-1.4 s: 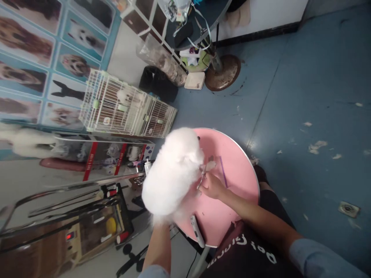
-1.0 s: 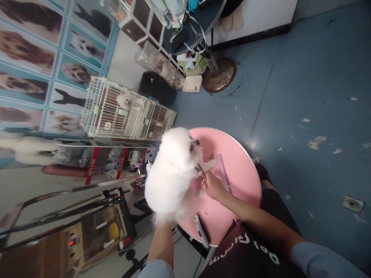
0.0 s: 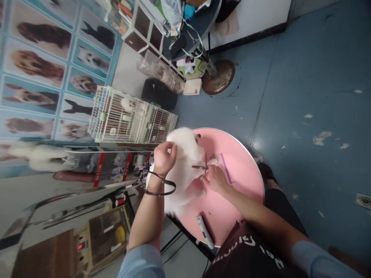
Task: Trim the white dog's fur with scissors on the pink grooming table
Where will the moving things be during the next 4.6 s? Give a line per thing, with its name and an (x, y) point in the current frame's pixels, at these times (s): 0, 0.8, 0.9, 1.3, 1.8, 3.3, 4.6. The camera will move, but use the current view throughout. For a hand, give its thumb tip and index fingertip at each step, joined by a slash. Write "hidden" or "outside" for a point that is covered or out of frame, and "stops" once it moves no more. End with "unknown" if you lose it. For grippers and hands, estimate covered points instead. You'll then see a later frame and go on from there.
left hand: (175, 145)/(176, 147) (162, 149)/(163, 152) (162, 150)/(163, 153) (162, 153)/(162, 156) (161, 154)/(162, 157) (161, 156)/(162, 159) (161, 157)/(163, 161)

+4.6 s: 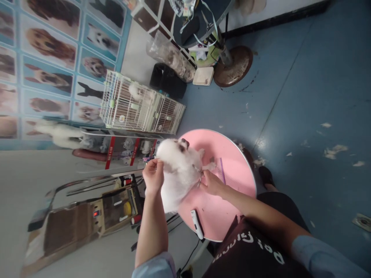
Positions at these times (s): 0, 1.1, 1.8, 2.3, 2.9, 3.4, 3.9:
metal grooming scissors: (200, 174) (203, 171) (203, 173) (204, 172) (204, 166) (199, 158) (200, 156)
right hand: (203, 183)/(202, 177) (203, 182)/(203, 178) (206, 183)/(205, 177) (208, 181)/(206, 175) (210, 178)/(207, 172) (207, 168)/(204, 162) (208, 167)/(205, 162)

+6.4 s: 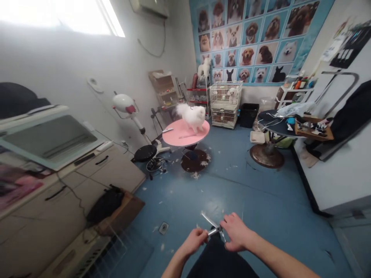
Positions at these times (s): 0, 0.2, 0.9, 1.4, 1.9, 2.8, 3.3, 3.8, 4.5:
metal grooming scissors: (216, 229) (230, 245) (279, 235) (285, 226) (261, 191) (231, 148) (218, 142) (216, 137) (217, 136)
fluffy white dog: (192, 117) (192, 117) (192, 117) (192, 117) (192, 117) (192, 117) (189, 129) (190, 126) (193, 124)
left hand: (208, 228)/(206, 239) (219, 245)/(216, 255) (261, 227)/(263, 236) (260, 216)/(256, 218) (223, 211)/(221, 216) (194, 143)/(195, 142) (184, 143)/(184, 142) (192, 137)/(195, 135) (193, 134)/(193, 132)
right hand: (227, 244)/(224, 230) (242, 266)/(237, 249) (296, 254)/(283, 238) (301, 241)/(287, 228) (272, 199)/(262, 195) (236, 148)/(232, 149) (221, 143)/(218, 144) (218, 138)/(215, 139) (218, 137)/(217, 138)

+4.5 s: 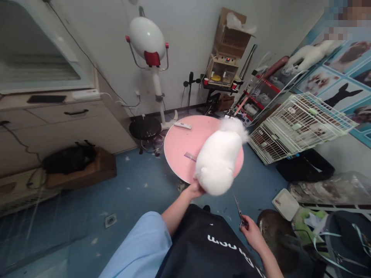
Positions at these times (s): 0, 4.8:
metal grooming scissors: (241, 216) (216, 131)
fluffy white dog: (220, 158) (233, 148)
left hand: (207, 177)/(210, 177) (228, 152)/(224, 153)
right hand: (242, 225)/(239, 216) (221, 128)/(225, 129)

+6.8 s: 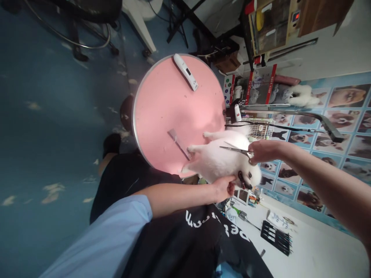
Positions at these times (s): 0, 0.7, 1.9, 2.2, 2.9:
metal grooming scissors: (241, 151) (233, 150) (224, 139) (220, 139) (203, 203)
fluffy white dog: (226, 158) (224, 158) (226, 163) (226, 163) (235, 159)
left hand: (235, 177)/(233, 180) (236, 179)/(233, 181) (239, 187)/(231, 187) (237, 184)/(230, 186) (220, 172)/(220, 173)
right hand: (253, 162)/(253, 159) (246, 161)/(245, 157) (236, 138)/(236, 139) (234, 138)/(234, 140) (199, 203)/(195, 206)

